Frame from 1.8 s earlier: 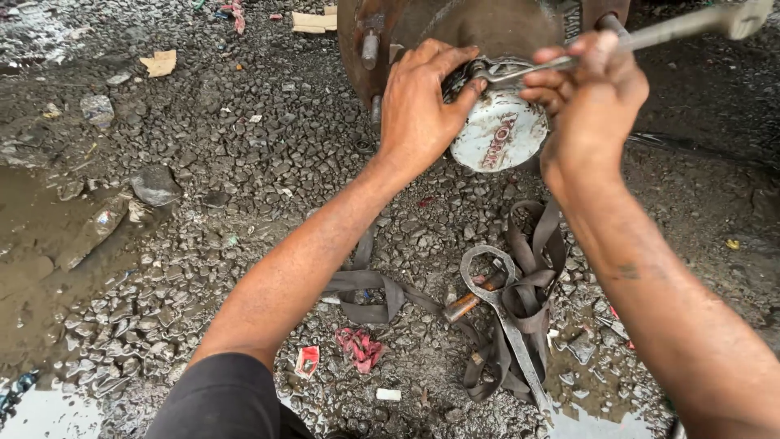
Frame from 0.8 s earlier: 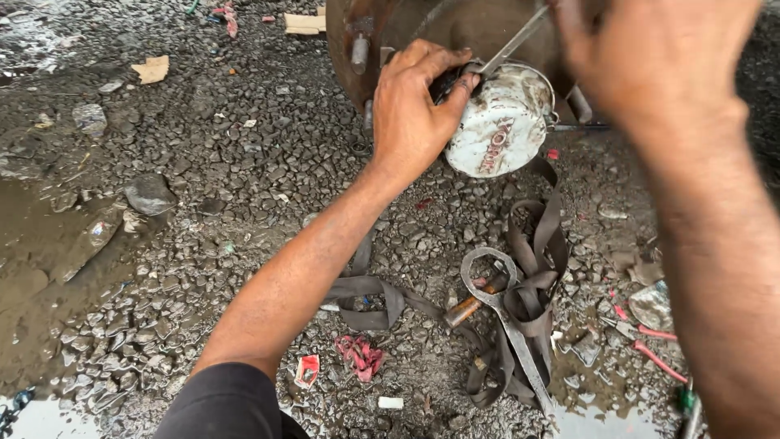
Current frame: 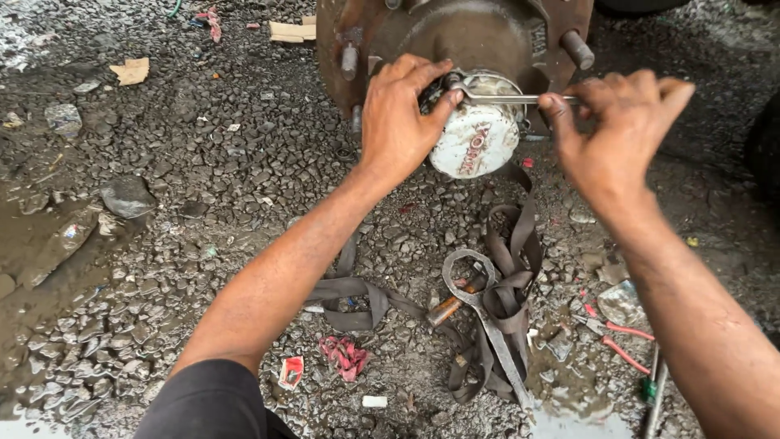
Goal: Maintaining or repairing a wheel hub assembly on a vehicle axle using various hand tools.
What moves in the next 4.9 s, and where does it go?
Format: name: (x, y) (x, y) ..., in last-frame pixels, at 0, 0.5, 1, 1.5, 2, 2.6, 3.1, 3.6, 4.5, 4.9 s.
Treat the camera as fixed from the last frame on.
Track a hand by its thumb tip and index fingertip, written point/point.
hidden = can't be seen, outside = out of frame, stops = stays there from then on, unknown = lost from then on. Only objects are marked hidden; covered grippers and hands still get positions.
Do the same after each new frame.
long silver ring spanner: (555, 100) (519, 42) (528, 51) (533, 121) (550, 87) (542, 73) (539, 76) (544, 86) (557, 127) (549, 143)
rusty wheel hub with white cap: (461, 37) (461, 37) (461, 37) (461, 37) (461, 37) (441, 48) (431, 55) (434, 65) (441, 63) (445, 69)
left hand: (453, 100)/(444, 72) (453, 97)/(446, 73) (449, 99)/(442, 75) (449, 100)/(444, 74) (451, 100)/(451, 71) (430, 52)/(416, 38) (371, 29)/(358, 48) (372, 30)/(361, 59) (374, 30)/(372, 66) (376, 39)/(372, 70)
right hand: (557, 110)/(574, 103) (549, 43)/(570, 24) (552, 60)/(546, 55) (539, 130)/(559, 133) (549, 98)/(592, 83) (553, 76)/(591, 35) (551, 81)/(590, 50) (559, 81)/(584, 63) (567, 128)/(605, 132) (555, 140)/(593, 144)

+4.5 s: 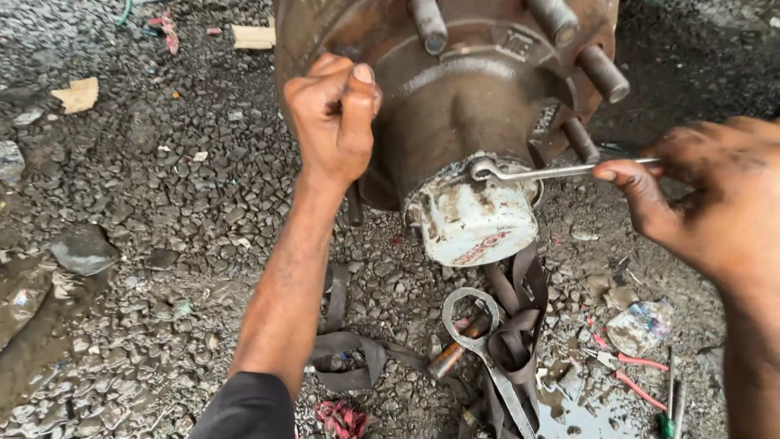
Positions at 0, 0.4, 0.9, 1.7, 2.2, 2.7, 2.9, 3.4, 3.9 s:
long silver ring spanner: (591, 169) (582, 187) (574, 213) (578, 244) (635, 232) (657, 116) (638, 112) (568, 78) (524, 79)
rusty wheel hub with white cap: (453, 104) (458, 108) (452, 110) (518, 93) (498, 86) (478, 83) stops
left hand: (367, 69)/(365, 108) (369, 78)/(365, 112) (397, 65)/(381, 93) (460, 113)/(473, 89) (468, 124)/(455, 124) (492, 205)/(469, 146) (499, 201)/(476, 148) (502, 188)/(484, 142) (487, 176)/(476, 133)
right hand: (605, 173)/(652, 179) (591, 188)/(635, 190) (574, 211)/(601, 233) (578, 241)/(561, 263) (613, 229)/(620, 220) (617, 168)/(587, 141) (603, 153)/(568, 133) (562, 147)/(549, 127) (509, 92)/(517, 99)

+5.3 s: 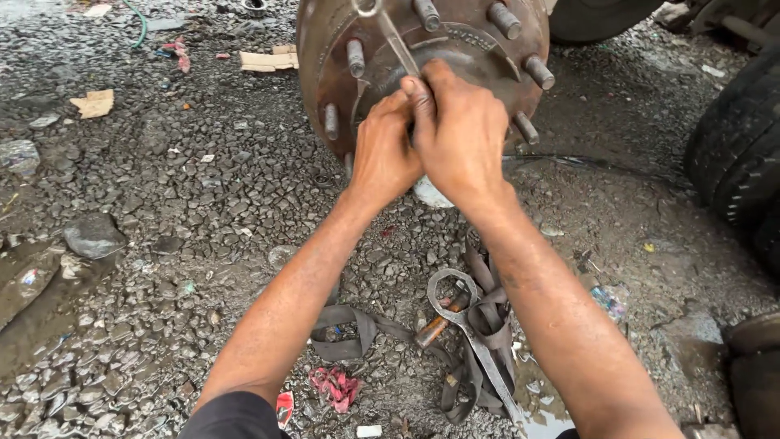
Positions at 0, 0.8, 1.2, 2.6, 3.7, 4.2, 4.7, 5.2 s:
long silver ring spanner: (407, 63) (496, 71) (500, 94) (482, 118) (551, 73) (474, 56) (543, 61) (529, 52)
left hand: (432, 122)/(426, 109) (442, 132)/(435, 100) (445, 132)/(433, 109) unknown
right hand: (413, 75)/(427, 82) (494, 57)/(480, 78) (523, 75)/(495, 85) (543, 89)/(520, 100) (557, 71)/(522, 85) (457, 49)/(451, 67) (547, 63)/(513, 81) (512, 47)/(488, 66)

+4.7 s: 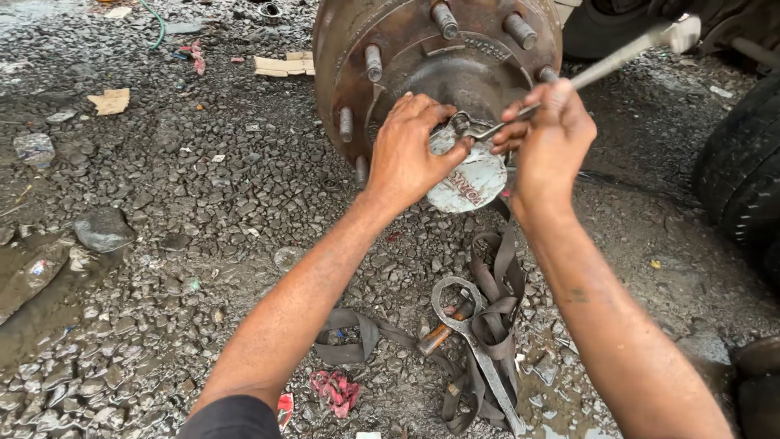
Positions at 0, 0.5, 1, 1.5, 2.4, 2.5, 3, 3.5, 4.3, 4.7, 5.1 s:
long silver ring spanner: (563, 88) (550, 79) (532, 77) (555, 110) (536, 100) (544, 118) (507, 98) (539, 127) (544, 126) (515, 88) (506, 82)
right hand: (567, 90)/(532, 106) (533, 74)/(507, 91) (531, 76)/(504, 97) (561, 93)/(527, 105) (538, 85)/(510, 101) (558, 102)/(526, 112) (517, 84)/(490, 105) (556, 116)/(525, 123) (560, 111)/(529, 119) (520, 81)/(496, 103) (492, 87)/(479, 97)

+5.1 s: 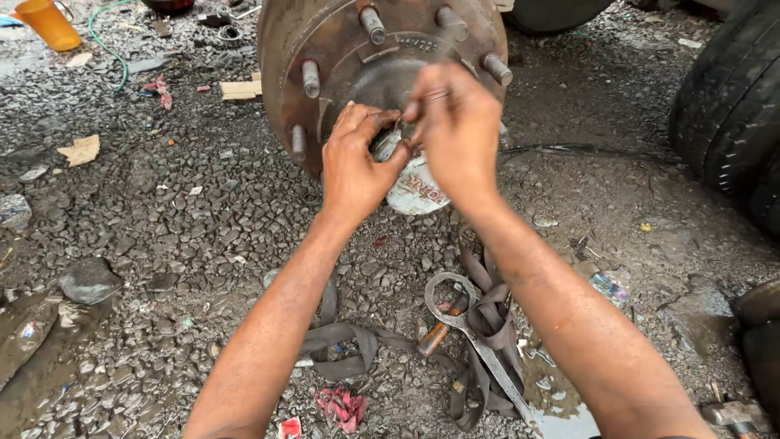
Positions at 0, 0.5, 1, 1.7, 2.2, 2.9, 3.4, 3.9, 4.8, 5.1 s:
long silver ring spanner: (433, 76) (483, 75) (489, 94) (417, 77) (494, 99) (463, 82) (462, 72) (394, 66) (418, 69) (442, 72)
right hand: (419, 83)/(411, 95) (483, 72)/(454, 92) (480, 85)/(454, 103) (407, 83)/(407, 104) (500, 96)/(471, 110) (455, 77)/(435, 98) (456, 73)/(433, 99) (386, 79)/(399, 106) (417, 76)/(409, 104) (428, 73)/(415, 92)

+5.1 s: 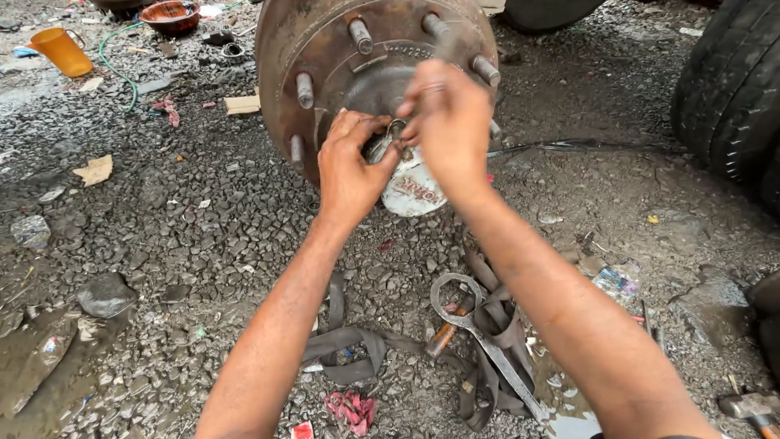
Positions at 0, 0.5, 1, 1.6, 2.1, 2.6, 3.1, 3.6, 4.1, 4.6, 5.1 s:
long silver ring spanner: (433, 71) (459, 72) (450, 78) (445, 78) (470, 91) (429, 80) (470, 110) (410, 80) (474, 108) (406, 84) (481, 109)
right hand: (418, 73)/(407, 93) (458, 71)/(433, 94) (443, 69)/(423, 91) (451, 71)/(427, 95) (468, 76)/(442, 95) (431, 68)/(414, 94) (481, 91)/(454, 104) (411, 73)/(402, 96) (484, 91)/(457, 104) (405, 76)/(399, 100) (488, 104)/(462, 113)

